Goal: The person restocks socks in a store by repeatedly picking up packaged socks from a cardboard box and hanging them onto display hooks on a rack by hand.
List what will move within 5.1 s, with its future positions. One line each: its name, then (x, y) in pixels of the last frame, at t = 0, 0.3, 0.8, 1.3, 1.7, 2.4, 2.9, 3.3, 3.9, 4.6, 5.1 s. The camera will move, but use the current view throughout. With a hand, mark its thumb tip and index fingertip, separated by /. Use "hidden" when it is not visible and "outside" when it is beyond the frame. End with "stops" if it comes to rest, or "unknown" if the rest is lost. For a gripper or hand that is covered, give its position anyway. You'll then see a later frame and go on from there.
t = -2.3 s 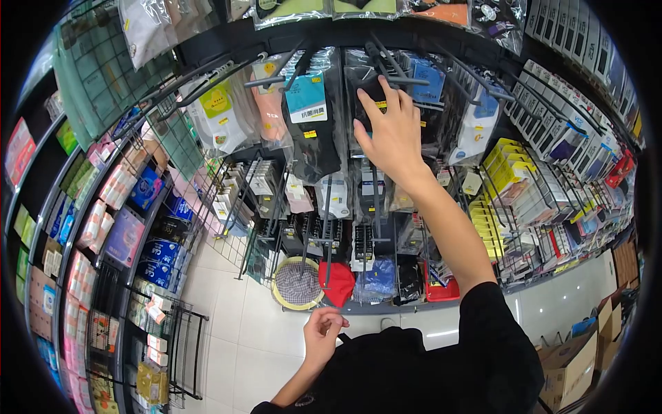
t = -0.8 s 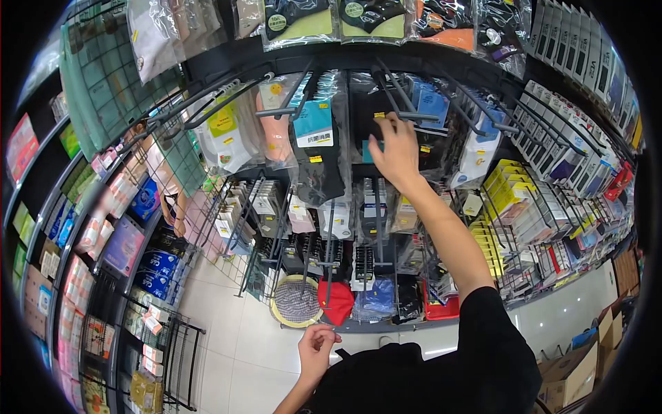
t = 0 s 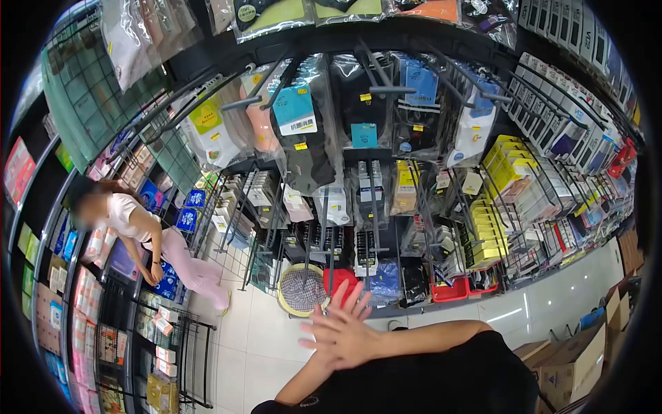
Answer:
dark gray socks pack with teal and white label: (301, 135) (301, 135) (301, 135) (311, 116) (308, 106) (308, 121) stops
left hand: (314, 304)/(345, 282) (315, 317)/(345, 305) (329, 206)/(309, 175) (344, 145)/(313, 124) (338, 133)/(311, 111) (272, 107)/(259, 92) (279, 60)/(284, 58) (284, 57)/(288, 61) (290, 55)/(296, 57) (291, 58)/(293, 61) (284, 65)/(289, 64)
right hand: (328, 364)/(305, 340) (380, 329)/(381, 309) (410, 346)/(413, 330) (448, 347)/(450, 335) (442, 338)/(445, 326) (432, 330)/(436, 319) (427, 330)/(430, 318) (427, 330)/(430, 319) (427, 332)/(429, 321) stops

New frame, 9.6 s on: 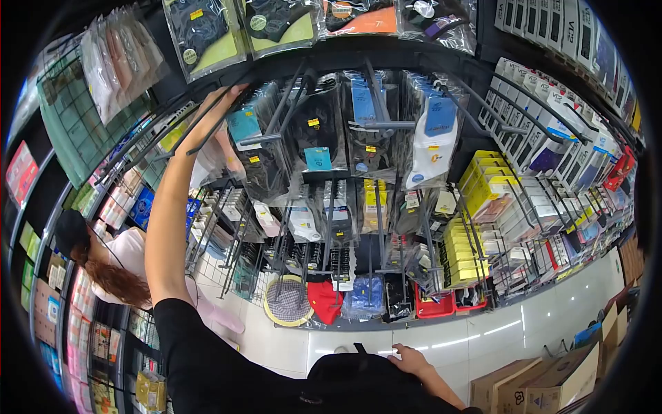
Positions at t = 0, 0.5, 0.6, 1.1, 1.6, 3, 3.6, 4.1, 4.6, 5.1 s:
left hand: (238, 89)/(244, 88) (228, 94)/(237, 90) (229, 95)/(238, 90) (221, 102)/(236, 92) (227, 138)/(219, 117) (539, 323)/(534, 330) (610, 295)/(605, 305) (625, 288)/(622, 294) (627, 261)/(625, 264) (627, 254)/(626, 257)
right hand: (389, 358)/(394, 348) (379, 356)/(385, 346) (376, 356)/(383, 345) (362, 364)/(370, 354) (369, 367)/(376, 357) (567, 333)/(573, 321) (590, 323)/(594, 325) (616, 303)/(618, 303) unknown

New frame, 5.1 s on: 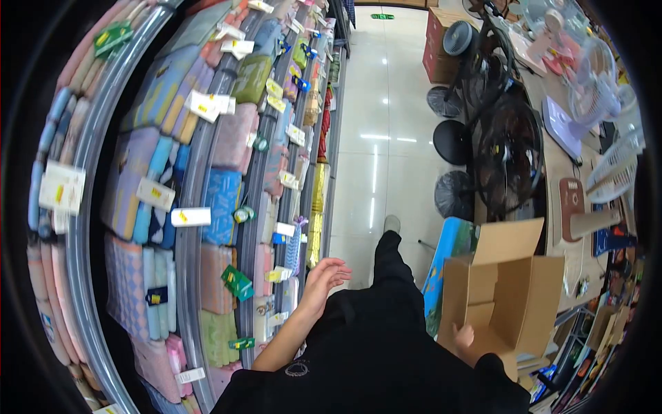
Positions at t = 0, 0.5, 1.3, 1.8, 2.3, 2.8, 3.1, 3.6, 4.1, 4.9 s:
open empty cardboard box: (499, 302) (491, 317) stops
left hand: (336, 267)/(343, 263) (386, 145)/(387, 145) (320, 63)/(323, 65) (325, 66)/(323, 67) (399, 131)/(391, 136) (397, 163)/(392, 169) (403, 168)/(399, 174) (435, 133)/(431, 139) (419, 126)/(418, 130) (427, 130)/(426, 133)
right hand: (452, 325)/(462, 329) (444, 309)/(451, 310) (438, 165)/(442, 168) (399, 68)/(399, 72) (368, 51)/(370, 54) (383, 88)/(382, 87) (383, 99)/(380, 96) (402, 59)/(397, 61) (395, 61)/(393, 62) (389, 66)/(388, 66)

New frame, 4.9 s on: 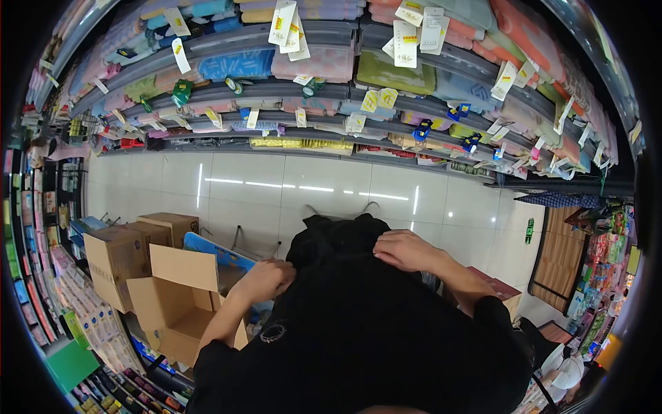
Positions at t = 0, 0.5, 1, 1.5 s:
left hand: (290, 280)/(288, 278) (298, 270)/(296, 268) (300, 273)/(299, 270) (299, 275)/(298, 273)
right hand: (379, 255)/(381, 253) (382, 256)/(385, 254) (366, 243)/(365, 239) (352, 248)/(347, 244)

